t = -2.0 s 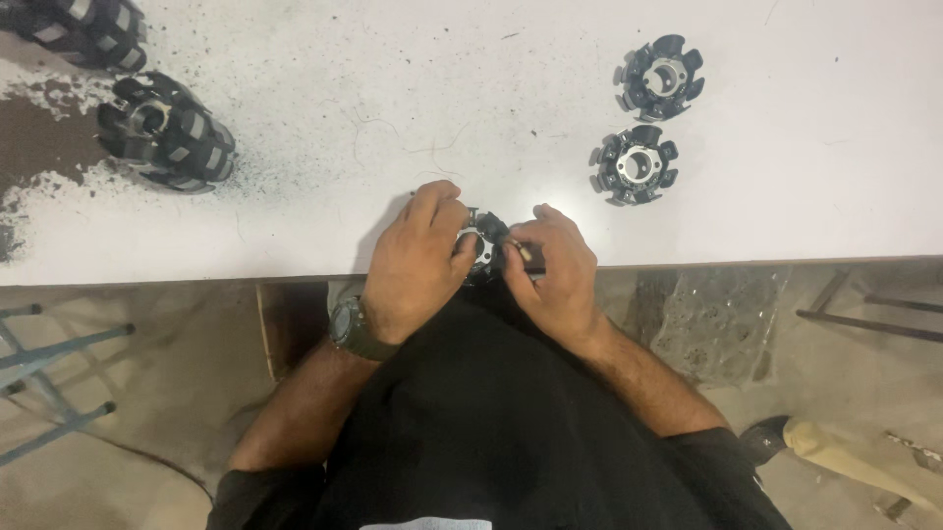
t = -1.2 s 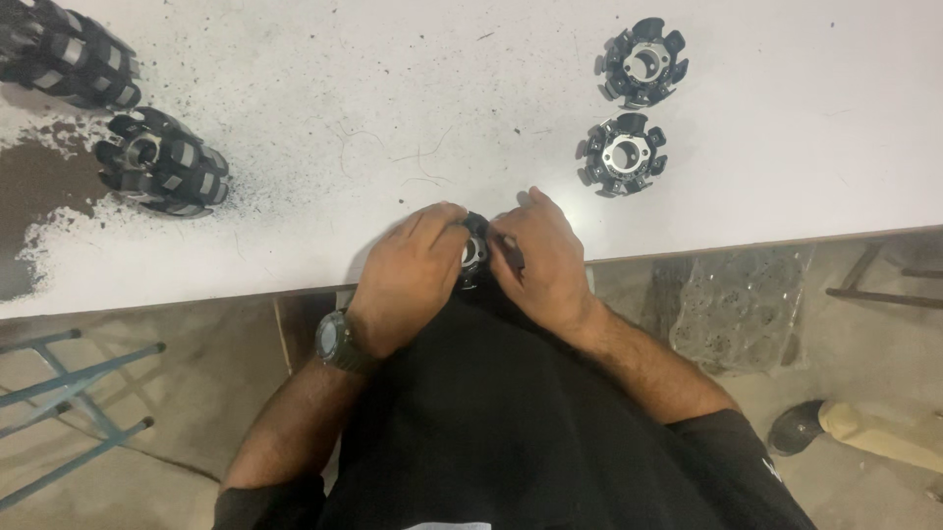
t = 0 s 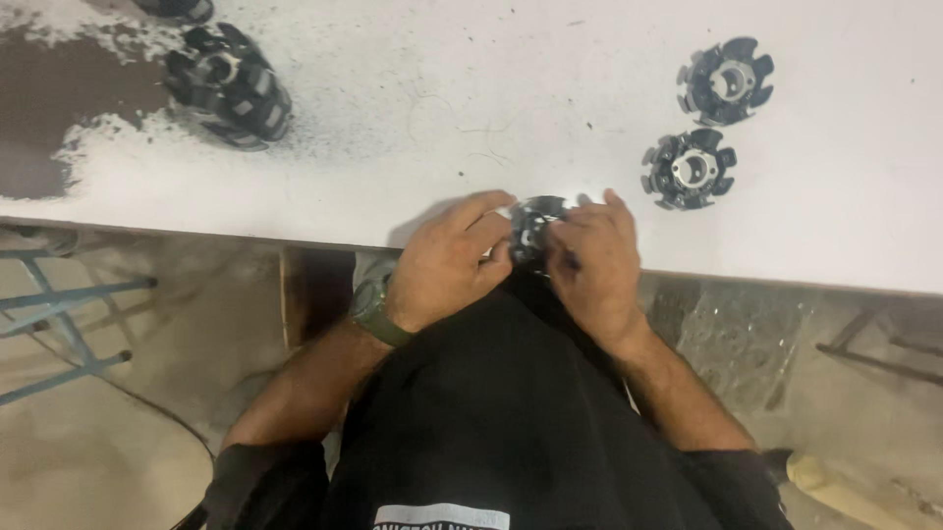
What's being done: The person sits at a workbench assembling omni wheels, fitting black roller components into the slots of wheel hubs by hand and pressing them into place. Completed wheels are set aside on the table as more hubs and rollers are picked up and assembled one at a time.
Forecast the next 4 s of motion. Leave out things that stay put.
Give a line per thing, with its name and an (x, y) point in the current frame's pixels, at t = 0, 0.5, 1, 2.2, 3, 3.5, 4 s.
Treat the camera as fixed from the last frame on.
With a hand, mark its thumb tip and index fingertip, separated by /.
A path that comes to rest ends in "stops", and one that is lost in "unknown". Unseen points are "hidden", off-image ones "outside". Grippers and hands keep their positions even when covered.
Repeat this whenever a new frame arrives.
small scraper blade with pale handle: hidden (725, 172) (628, 216) (553, 249) (554, 249) (563, 239) (566, 232)
black slotted wheel hub with metal centre: (539, 236) (701, 172) (727, 164) stops
black slotted wheel hub with metal centre: (215, 69) (215, 69) (504, 208) (526, 218) stops
black slotted wheel hub with metal centre: (688, 168) (784, 140) (803, 132) stops
left hand: (494, 233)/(493, 224) (293, 174)/(159, 22) (531, 249)/(506, 134) (512, 226)/(513, 213) (515, 226)/(510, 221) (510, 230)/(499, 207) (509, 207)/(515, 191)
right hand: (557, 237)/(559, 227) (719, 166)/(730, 164) (627, 225)/(643, 214) (541, 247)/(546, 228) (540, 241)/(545, 227) (551, 232)/(563, 219) (548, 224)/(558, 213)

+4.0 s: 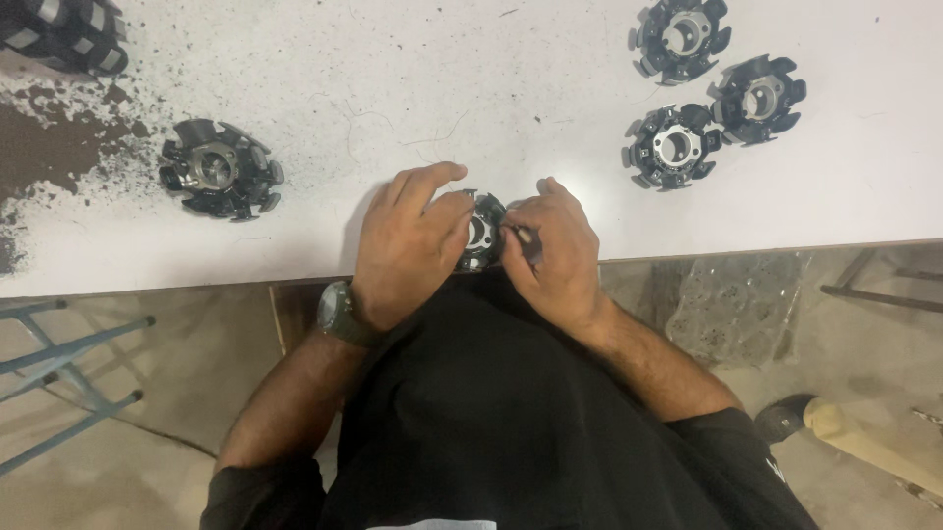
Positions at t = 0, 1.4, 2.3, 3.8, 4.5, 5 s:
small scraper blade with pale handle: (523, 234) (504, 250) (616, 192) (504, 255) (511, 253) (508, 243)
black slotted wheel hub with metal centre: (471, 231) (466, 233) (576, 87) stops
black slotted wheel hub with metal centre: (215, 168) (215, 168) (341, 215) (463, 237) stops
left hand: (463, 215)/(465, 199) (459, 237)/(456, 222) (368, 241)/(352, 132) (468, 236)/(460, 232) (444, 239)/(424, 227) (450, 228)/(444, 202)
right hand: (506, 228)/(512, 216) (497, 249)/(501, 240) (614, 197)/(630, 187) (491, 250)/(494, 235) (497, 248)/(505, 235) (496, 242)/(499, 225)

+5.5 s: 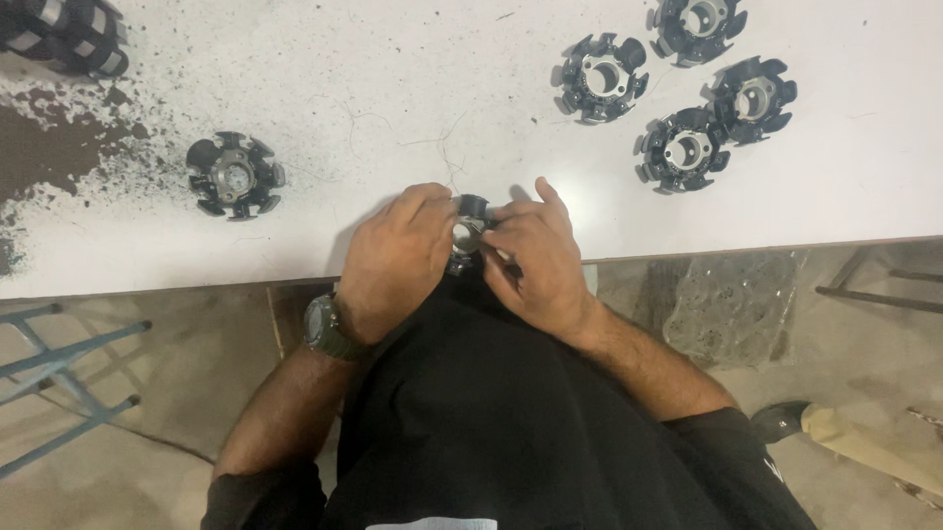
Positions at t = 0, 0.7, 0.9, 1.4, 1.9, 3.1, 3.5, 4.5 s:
small scraper blade with pale handle: (501, 252) (538, 229) (549, 223) (578, 206) (532, 228) (502, 259) stops
black slotted wheel hub with metal centre: (467, 234) (465, 232) (476, 231) (581, 140) stops
black slotted wheel hub with metal centre: (234, 175) (234, 175) (234, 175) (315, 184) (454, 241) stops
left hand: (452, 223)/(454, 203) (446, 241)/(444, 227) (452, 249)/(451, 235) (359, 205)/(299, 113) (475, 253)/(471, 231) (458, 243)/(451, 220) (455, 250)/(452, 237) (462, 248)/(451, 232)
right hand: (488, 249)/(489, 236) (482, 242)/(480, 234) (495, 235)/(488, 228) (572, 205)/(580, 193) (532, 233)/(542, 221) (489, 254)/(493, 240) stops

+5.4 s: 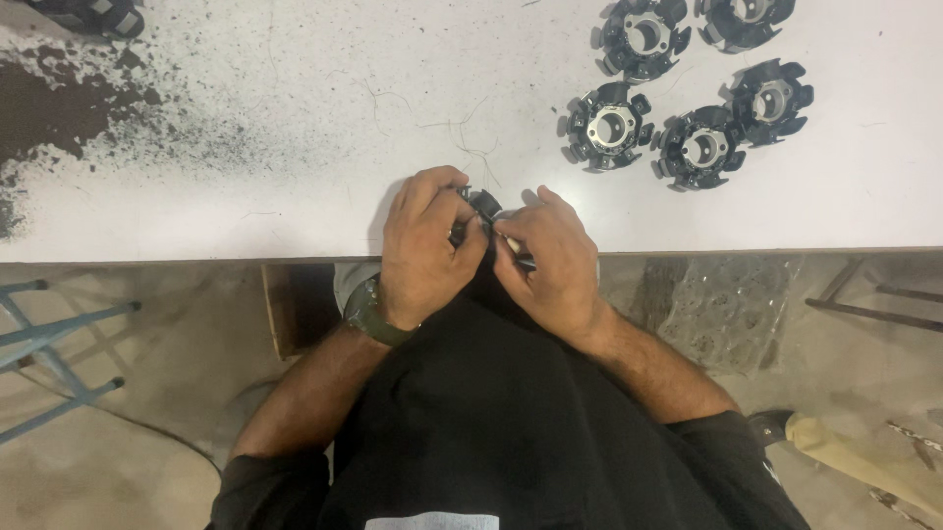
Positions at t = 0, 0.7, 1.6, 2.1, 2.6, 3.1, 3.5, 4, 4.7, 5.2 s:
small scraper blade with pale handle: (511, 243) (507, 240) (511, 245) (512, 247) (524, 227) (528, 224) (526, 232) (515, 241) (583, 191) (640, 155)
black slotted wheel hub with metal centre: (470, 224) (471, 224) (474, 221) (481, 224) (478, 225) (480, 226) (487, 224) (486, 223) (547, 187) (622, 112)
black slotted wheel hub with metal centre: outside outside outside outside outside outside outside outside (93, 18) (140, 55)
black slotted wheel hub with metal centre: outside outside outside outside outside outside outside outside outside (186, 24)
left hand: (474, 223)/(466, 218) (471, 224)/(465, 217) (464, 220)/(461, 215) (470, 224)/(465, 219) (478, 220)/(466, 194) (464, 210)/(467, 193) (473, 210)/(473, 194) (462, 221)/(462, 210) (317, 86)/(238, 19) (226, 126)/outside
right hand: (498, 241)/(502, 224) (496, 239)/(500, 224) (498, 236)/(498, 225) (507, 243)/(503, 230) (510, 221)/(518, 207) (513, 220)/(518, 208) (510, 225)/(516, 211) (503, 237)/(506, 223) (564, 184)/(569, 176) (624, 150)/(634, 141)

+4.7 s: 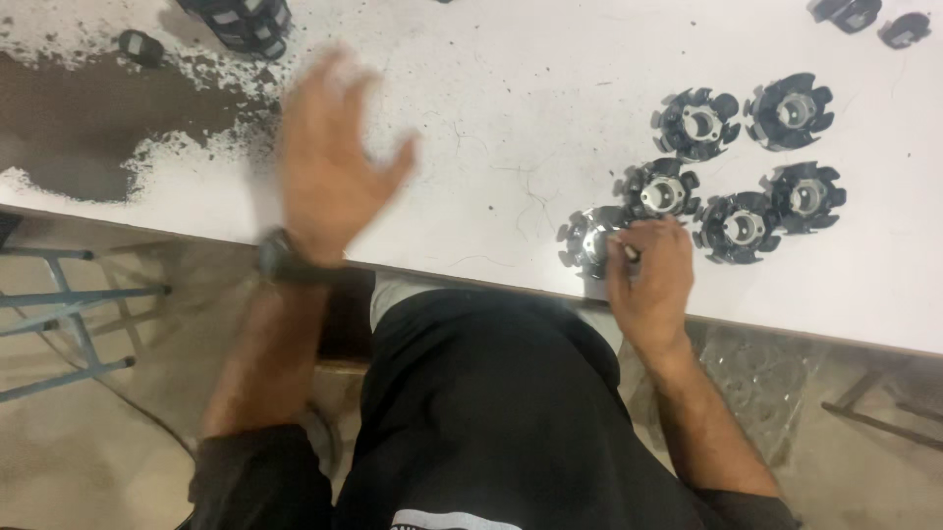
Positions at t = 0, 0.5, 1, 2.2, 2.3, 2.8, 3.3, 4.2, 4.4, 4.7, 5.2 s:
small scraper blade with pale handle: (629, 252) (685, 228) (649, 257) (610, 254) (618, 261) (575, 280) (567, 277) (563, 273) (565, 270) (562, 270) (582, 264)
black slotted wheel hub with metal centre: (597, 243) (675, 188) (685, 186) stops
black slotted wheel hub with metal centre: (267, 47) (283, 78) (299, 83) (528, 247) (543, 245) (555, 249) (548, 250) (537, 249) stops
black slotted wheel hub with metal centre: (236, 15) (323, 63) (372, 91) stops
left hand: (419, 126)/(376, 67) (329, 146)/(259, 0) (292, 92)/(257, 32) (494, 286)/(548, 201) (521, 291)/(581, 201) (539, 261)/(534, 241) (530, 261)/(533, 247) (526, 258)/(530, 250) (527, 258)/(528, 251) (527, 259)/(528, 252) (505, 251)/(494, 236)
right hand: (611, 243)/(619, 236) (670, 222)/(681, 215) (645, 255)/(659, 248) (609, 260)/(624, 249) (615, 267)/(631, 256) (564, 279)/(579, 264) (552, 276)/(565, 259) (553, 271)/(559, 254) (554, 269)/(561, 252) (557, 267)/(560, 253) (573, 262)/(584, 252)

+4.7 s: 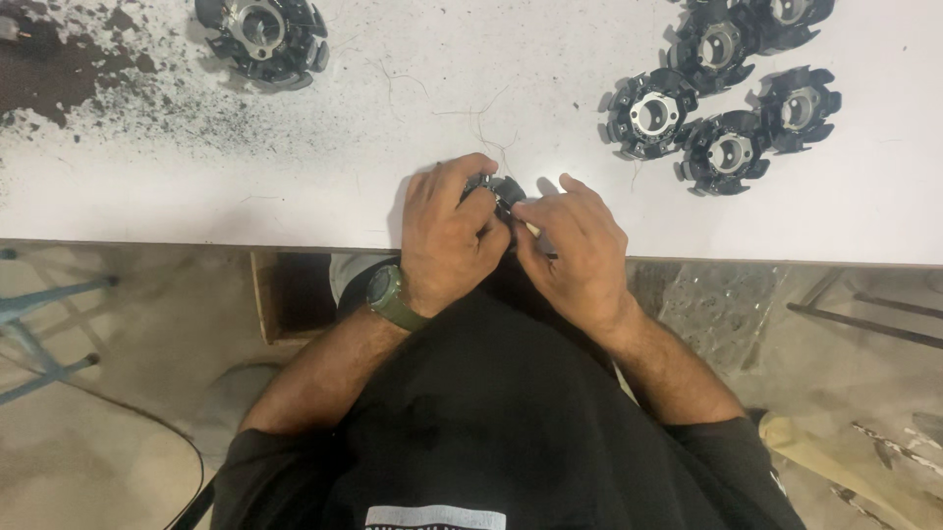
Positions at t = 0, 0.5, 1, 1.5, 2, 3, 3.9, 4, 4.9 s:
small scraper blade with pale handle: (528, 225) (549, 217) (537, 212) (534, 211) (521, 233) (606, 192) (395, 322) (462, 318) (528, 235)
black slotted wheel hub with metal centre: (492, 212) (486, 213) (486, 213) (490, 214) (494, 221) (573, 182) (611, 142) stops
black slotted wheel hub with metal centre: (259, 28) (259, 28) (259, 28) (259, 28) (259, 28) (259, 28) (298, 115) (399, 189) (485, 214)
left hand: (488, 216)/(488, 209) (460, 212)/(444, 198) (477, 207)/(474, 178) (470, 214)/(475, 201) (476, 209)/(478, 195) (340, 33)/outside (324, 148)/(293, 4) (398, 218)/(428, 101) (482, 217)/(482, 201)
right hand: (522, 222)/(523, 208) (540, 215)/(550, 203) (522, 211)/(532, 199) (519, 213)/(526, 196) (508, 234)/(515, 217) (588, 182)/(596, 174) (384, 342)/(397, 326) (458, 331)/(465, 320) (514, 232)/(522, 216)

